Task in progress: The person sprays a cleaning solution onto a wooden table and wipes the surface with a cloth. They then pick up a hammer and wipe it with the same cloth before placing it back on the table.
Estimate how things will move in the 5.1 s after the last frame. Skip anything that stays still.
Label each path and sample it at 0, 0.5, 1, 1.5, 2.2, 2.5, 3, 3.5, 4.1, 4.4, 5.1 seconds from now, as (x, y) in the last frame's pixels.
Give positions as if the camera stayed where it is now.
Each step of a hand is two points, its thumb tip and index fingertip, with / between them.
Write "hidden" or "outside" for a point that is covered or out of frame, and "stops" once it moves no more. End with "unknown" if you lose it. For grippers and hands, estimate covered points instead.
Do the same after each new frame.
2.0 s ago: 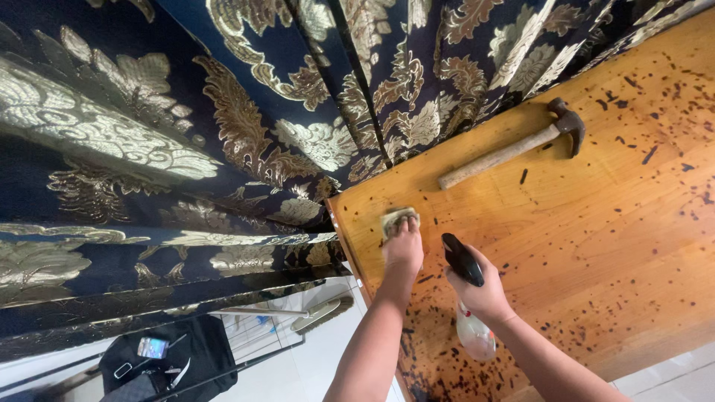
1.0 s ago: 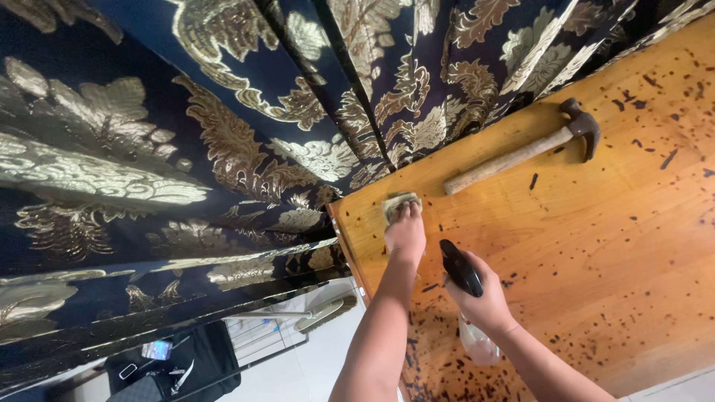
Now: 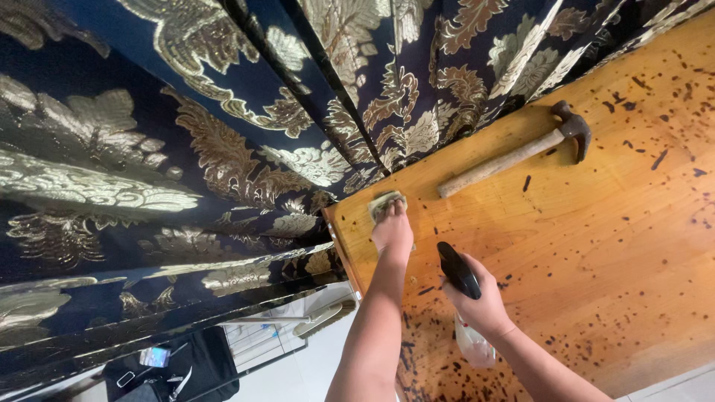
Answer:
yellowish cleaning cloth: (387, 204) (377, 190) (382, 211) (380, 197) (382, 217) (378, 202) (357, 208) (383, 229) (367, 235) (376, 245) (380, 252)
clear spray bottle with black trigger: (468, 308) (472, 308) (469, 308) (472, 313) (470, 316) (472, 318) (471, 320) (470, 325) (478, 330) (479, 334) (475, 338)
left hand: (399, 219)/(396, 201) (390, 199)/(384, 183) (394, 223)/(389, 209) (389, 208)/(388, 194) (393, 233)/(391, 212) (390, 215)/(387, 197) (368, 219)/(364, 205) (394, 244)/(393, 224) (381, 247)/(377, 231) (389, 259)/(384, 241) (394, 271)/(389, 245)
right hand: (444, 283)/(446, 263) (449, 282)/(451, 261) (445, 281)/(448, 262) (449, 286)/(451, 265) (443, 287)/(445, 266) (447, 289)/(449, 268) (447, 291)/(449, 266) (446, 296)/(446, 277) (453, 304)/(452, 285) (452, 305)/(452, 282) (447, 318)/(448, 287)

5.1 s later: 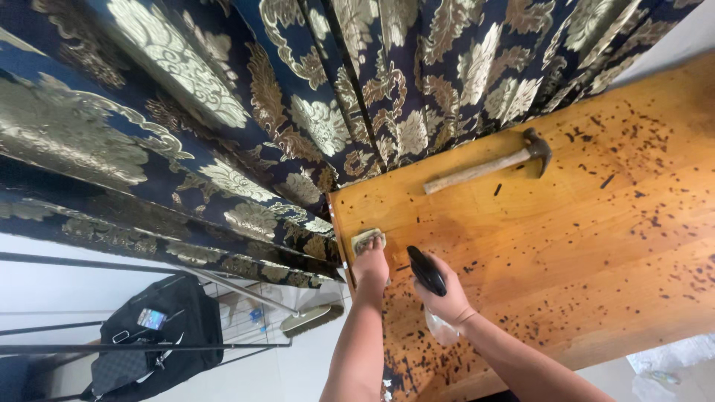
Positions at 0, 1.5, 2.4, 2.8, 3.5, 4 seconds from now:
yellowish cleaning cloth: (368, 240) (369, 240) (369, 237) (369, 238) (404, 223) (412, 228)
clear spray bottle with black trigger: (436, 299) (435, 297) (447, 288) (478, 264) (510, 246) (517, 241)
left hand: (377, 259)/(376, 236) (378, 250)/(376, 232) (375, 251)/(377, 231) (379, 242)/(379, 238) (411, 233)/(410, 220) (424, 238)/(419, 227)
right hand: (414, 280)/(419, 256) (413, 287)/(410, 263) (427, 276)/(432, 252) (456, 253)/(458, 230) (488, 237)/(484, 216) (498, 231)/(490, 214)

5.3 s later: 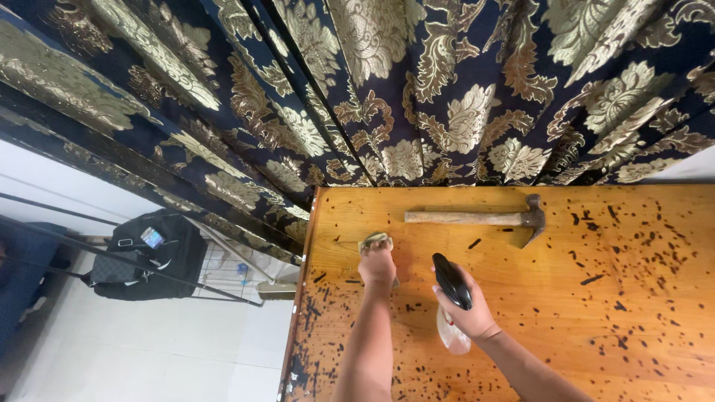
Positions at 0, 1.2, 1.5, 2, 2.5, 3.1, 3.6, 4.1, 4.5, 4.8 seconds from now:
yellowish cleaning cloth: (374, 243) (382, 252) (387, 259) (383, 275) (383, 275) (382, 258) (424, 249) (406, 253) (420, 242) (409, 247)
clear spray bottle with black trigger: (452, 306) (456, 314) (449, 318) (411, 316) (369, 316) (338, 300) (362, 289) stops
left hand: (387, 258)/(386, 245) (392, 265)/(393, 252) (409, 278)/(404, 250) (430, 339)/(419, 293) (382, 321)/(375, 305) (355, 289)/(333, 271) (378, 274)/(368, 253) (376, 271)/(372, 250) stops
right hand: (435, 291)/(435, 269) (439, 297)/(443, 274) (427, 302)/(440, 275) (386, 324)/(404, 273) (398, 285)/(396, 268) (373, 277)/(380, 252) (427, 268)/(424, 245) (412, 270)/(406, 252) (425, 261)/(418, 241) (413, 266)/(407, 248)

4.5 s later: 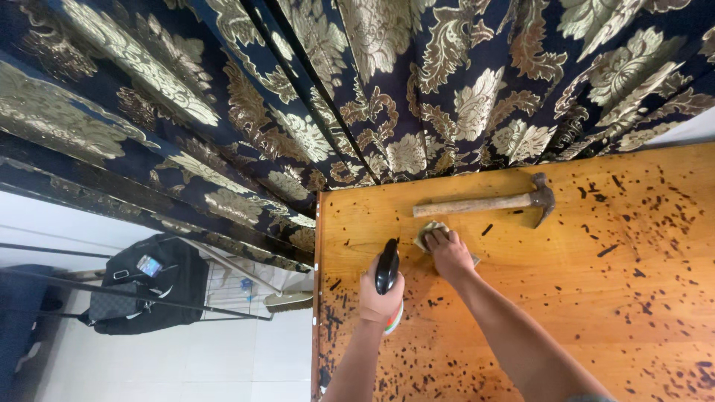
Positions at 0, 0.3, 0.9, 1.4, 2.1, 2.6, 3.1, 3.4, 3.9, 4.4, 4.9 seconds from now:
yellowish cleaning cloth: (432, 237) (421, 243) (436, 235) (447, 269) (463, 275) (481, 292) (502, 285) (514, 280) (515, 268) (519, 266) (524, 279)
claw hammer with wooden handle: (488, 203) (488, 203) (488, 203) (488, 203) (488, 203) (488, 203) (488, 203) (488, 203) (477, 206) (477, 205) (500, 218)
left hand: (398, 272)/(391, 253) (398, 272)/(392, 251) (399, 276)/(393, 255) (402, 269)/(392, 249) (408, 288)/(389, 273) (396, 311)/(358, 307) (463, 269)/(465, 258) (458, 224)/(460, 214) (461, 217)/(454, 196) (458, 219)/(456, 197) (482, 233)/(473, 219)
right hand: (437, 254)/(427, 236) (427, 261)/(417, 245) (440, 251)/(431, 235) (457, 287)/(441, 267) (469, 293)/(454, 272) (485, 299)/(474, 279) (502, 284)/(493, 264) (512, 283)/(503, 259) (516, 275)/(507, 251) (517, 272)/(509, 249) (520, 278)/(512, 261)

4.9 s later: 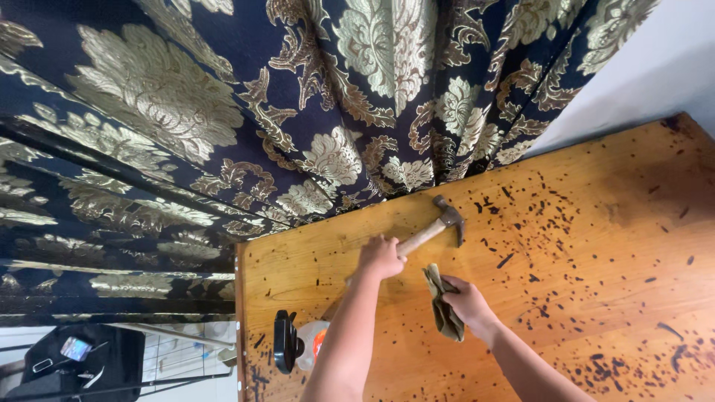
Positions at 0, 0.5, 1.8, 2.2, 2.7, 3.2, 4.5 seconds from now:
yellowish cleaning cloth: (442, 301) (458, 294) (441, 283) (449, 265) (444, 282) (428, 272) (413, 285)
claw hammer with wooden handle: (412, 243) (425, 272) (441, 309) (447, 316) (444, 311) (435, 291) (427, 288)
left hand: (402, 260)/(395, 245) (424, 295)/(420, 272) (451, 341)/(445, 331) (458, 348)/(450, 339) (455, 341)/(448, 331) (442, 321)/(438, 311) (407, 296)/(439, 315)
right hand: (445, 298)/(438, 280) (465, 288)/(454, 279) (454, 308)/(442, 282) (461, 292)/(450, 264) (459, 305)/(444, 279) (442, 298)/(429, 274) (420, 308)/(415, 287)

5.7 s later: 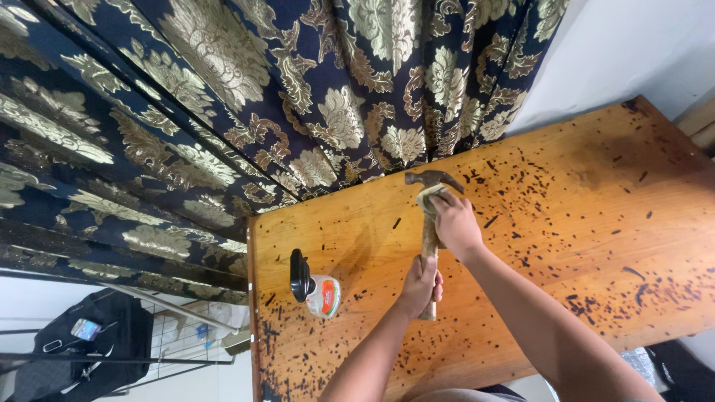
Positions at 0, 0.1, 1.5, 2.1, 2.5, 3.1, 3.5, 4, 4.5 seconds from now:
yellowish cleaning cloth: (431, 199) (430, 199) (426, 232) (415, 236) (421, 232) (422, 235) (426, 241) (424, 250) (427, 254)
left hand: (432, 257)/(433, 266) (434, 257)/(434, 265) (429, 260)/(434, 268) (404, 252)/(433, 264) (395, 247)/(432, 255) (393, 248)/(432, 251) (390, 243)/(434, 251) (396, 246)/(437, 246) (398, 249)/(438, 252)
right hand: (441, 216)/(431, 199) (439, 218)/(429, 201) (430, 252)/(423, 237) (429, 264)/(417, 241) (431, 261)/(426, 245) (432, 256)/(423, 243) (436, 258)/(430, 246) (433, 268)/(426, 258) (436, 276)/(429, 264)

